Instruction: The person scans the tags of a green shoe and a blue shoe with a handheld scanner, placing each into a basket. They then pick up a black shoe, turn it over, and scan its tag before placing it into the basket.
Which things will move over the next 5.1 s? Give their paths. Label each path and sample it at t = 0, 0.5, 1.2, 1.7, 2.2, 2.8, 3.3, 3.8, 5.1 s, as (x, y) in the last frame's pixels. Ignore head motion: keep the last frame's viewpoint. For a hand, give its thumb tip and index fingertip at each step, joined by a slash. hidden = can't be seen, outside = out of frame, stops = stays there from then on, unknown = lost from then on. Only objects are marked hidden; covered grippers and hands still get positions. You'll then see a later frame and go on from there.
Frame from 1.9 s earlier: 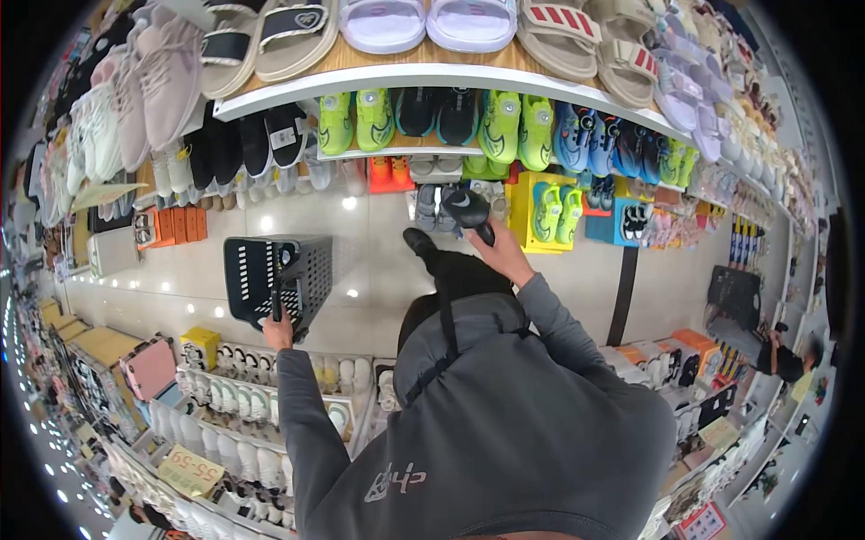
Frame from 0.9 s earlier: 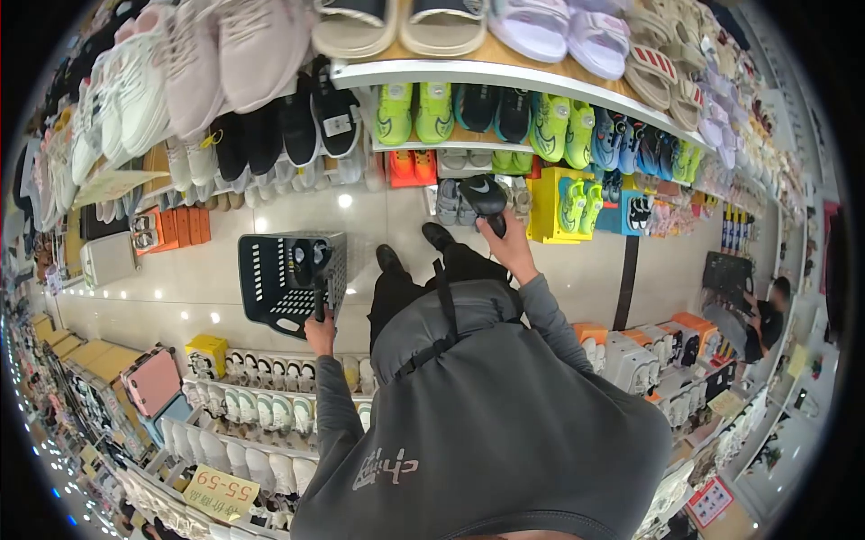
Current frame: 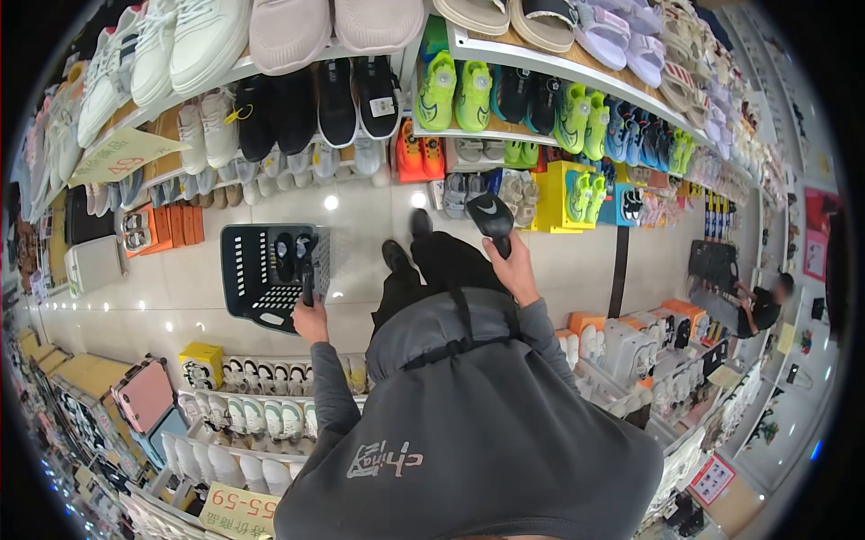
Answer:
black handheld barcode scanner: (492, 219) (482, 165) (489, 132) (487, 110) (476, 79) (465, 69) (461, 83) stops
dark plastic shopping basket: (274, 275) (269, 268) (271, 264) (252, 274) stops
left hand: (315, 295)/(307, 297) (291, 290)/(283, 295) (287, 286)/(269, 287) (312, 244)/(292, 228) (318, 247)/(315, 240) (319, 253)/(318, 247) (327, 248)/(325, 241) (331, 245)/(328, 238) (368, 85)/(358, 61)
right hand: (487, 240)/(496, 233) (478, 185)/(487, 178) (483, 152)/(489, 146) (475, 131)/(480, 132) (460, 95)/(470, 95) (449, 80)/(464, 74) (451, 81)/(474, 75) (450, 84)/(476, 78) (382, 128)/(390, 127)

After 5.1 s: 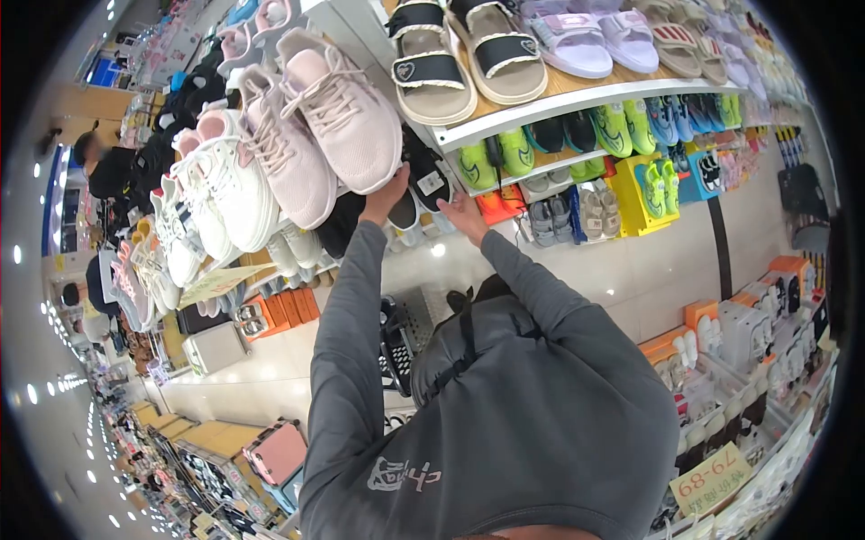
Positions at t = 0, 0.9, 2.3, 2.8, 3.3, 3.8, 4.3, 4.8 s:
black sneaker with white sole and tag: (427, 175) (430, 191) (402, 267) (410, 280) (416, 282) (431, 274) (435, 262) (437, 264)
left hand: (407, 170)/(389, 150) (416, 165)/(406, 152) (418, 287)/(374, 257) (420, 326)/(384, 270) (414, 331)/(402, 274) (405, 305)/(415, 278) (433, 326)/(414, 282) (436, 328)/(409, 280)
right hand: (437, 203)/(446, 197) (436, 215)/(433, 207) (451, 278)/(438, 264) (427, 264)/(413, 248) (434, 242)/(401, 236) (457, 207)/(429, 212) (470, 202)/(444, 199) (482, 200)/(453, 197)

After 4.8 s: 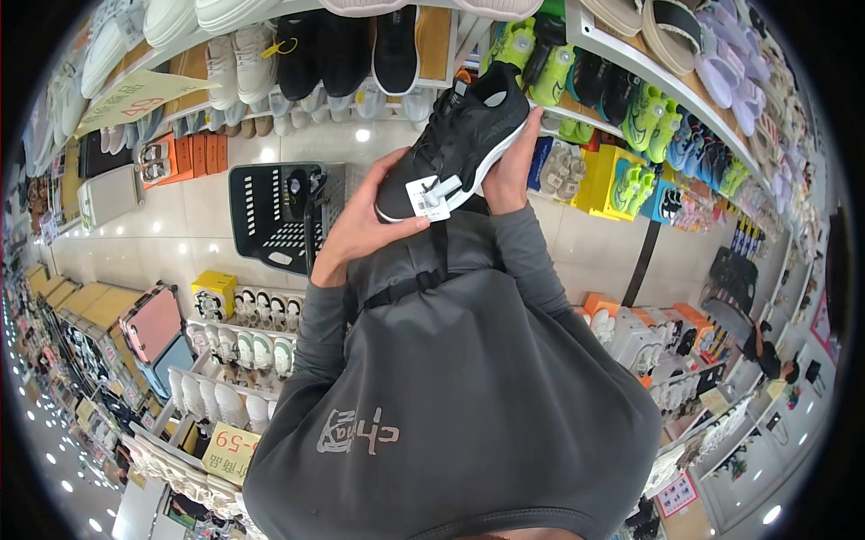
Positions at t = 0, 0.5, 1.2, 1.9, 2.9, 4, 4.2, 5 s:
black sneaker with white sole and tag: (453, 148) (452, 148) (445, 137) (415, 144) (411, 154) (402, 152) (399, 156) (400, 164)
left hand: (427, 226)/(406, 153) (426, 225)/(404, 152) (440, 206)/(401, 134) (416, 213)/(395, 142) (407, 217)/(382, 156) (387, 223)/(377, 161) (361, 211)/(374, 168) (346, 183)/(398, 170)
right hand: (541, 109)/(501, 88) (542, 111)/(503, 87) (504, 106)/(468, 93) (436, 173)/(458, 90) (433, 180)/(445, 99) (431, 138)/(430, 92) (426, 139)/(426, 93) (415, 160)/(430, 95)

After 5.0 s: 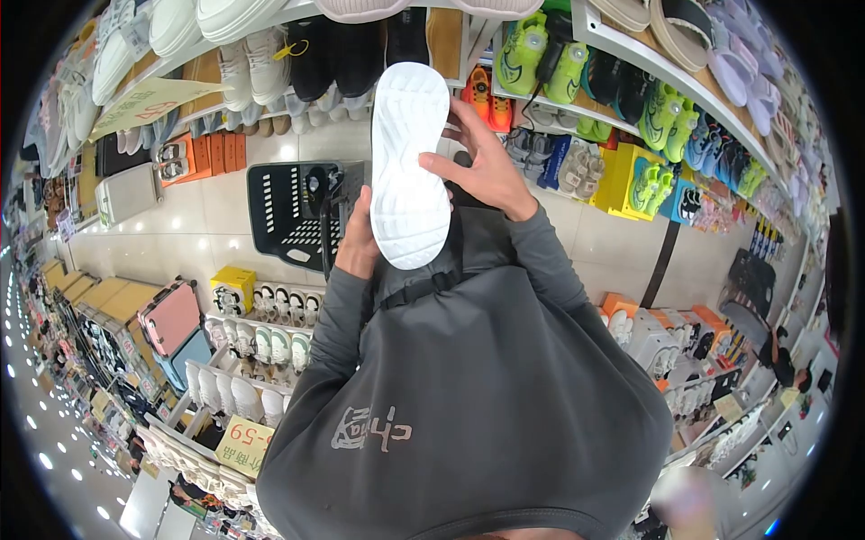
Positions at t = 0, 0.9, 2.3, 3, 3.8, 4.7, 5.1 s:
black sneaker with white sole and tag: (409, 166) (407, 165) (406, 157) (404, 144) (402, 145) (400, 153) (418, 144)
left hand: (356, 185)/(410, 171) (357, 189)/(397, 174) (376, 184)/(406, 171) (403, 181)/(401, 152) (402, 178)/(400, 151) (362, 177)/(394, 164) (431, 183)/(403, 142)
right hand: (424, 162)/(438, 96) (424, 162)/(435, 98) (428, 153)/(435, 109) (440, 138)/(434, 112) (439, 140)/(434, 113) (436, 155)/(431, 115) (435, 142)/(434, 119)

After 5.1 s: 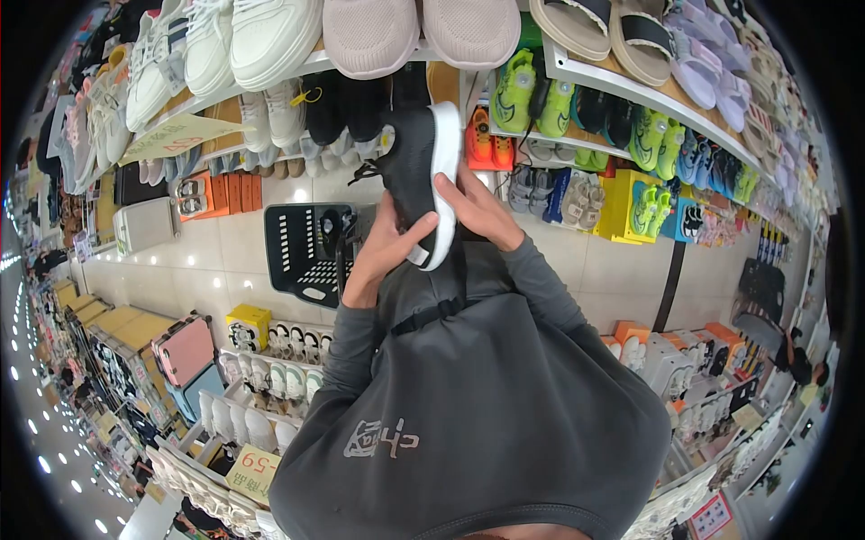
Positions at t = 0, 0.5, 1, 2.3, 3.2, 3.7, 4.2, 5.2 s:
black handheld barcode scanner: (539, 86) (539, 86) (539, 86) (539, 86) (539, 86) (558, 104) (560, 98) (503, 110)
black sneaker with white sole and tag: (422, 182) (445, 186) (460, 175) (443, 189) (466, 165) (497, 121) (493, 115) (459, 138)
left hand: (434, 215)/(409, 181) (396, 194)/(416, 188) (410, 209)/(421, 208) (435, 199)/(433, 185) (474, 182)/(473, 167) (516, 129)/(497, 109) (512, 117)/(495, 99) (473, 149)/(461, 131)
right hand: (436, 179)/(435, 159) (470, 153)/(440, 160) (486, 146)/(455, 150) (470, 153)/(438, 159) (495, 145)/(479, 151) (541, 108)/(555, 103) (543, 100)/(563, 97) (493, 133)/(504, 126)

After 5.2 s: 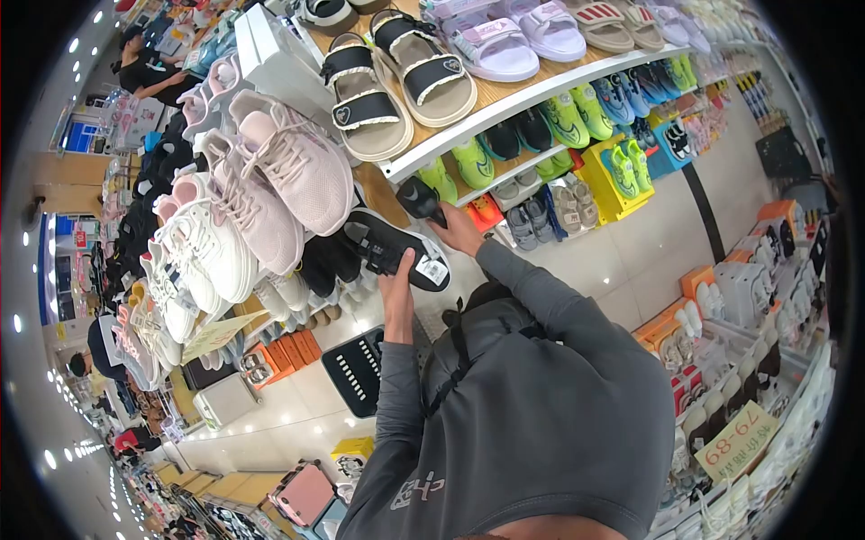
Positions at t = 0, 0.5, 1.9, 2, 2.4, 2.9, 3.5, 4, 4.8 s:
black handheld barcode scanner: (422, 201) (422, 203) (414, 348) (410, 350) (409, 349) (404, 347) (418, 305) (431, 274) (455, 157)
black sneaker with white sole and tag: (397, 250) (394, 263) (331, 323) (328, 326) (324, 328) (330, 321) (345, 299) (355, 286) (388, 238)
left hand: (410, 252)/(398, 242) (407, 266)/(393, 255) (338, 331)/(338, 318) (337, 333)/(337, 320) (334, 333)/(334, 320) (340, 329)/(335, 319) (353, 302)/(352, 291) (361, 288)/(363, 278) (392, 233)/(388, 227)
right hand: (429, 223)/(436, 210) (434, 222)/(440, 212) (445, 362)/(431, 338) (443, 365)/(430, 341) (441, 366)/(429, 342) (435, 365)/(426, 336) (437, 329)/(432, 298) (447, 298)/(446, 266) (448, 165)/(457, 161)

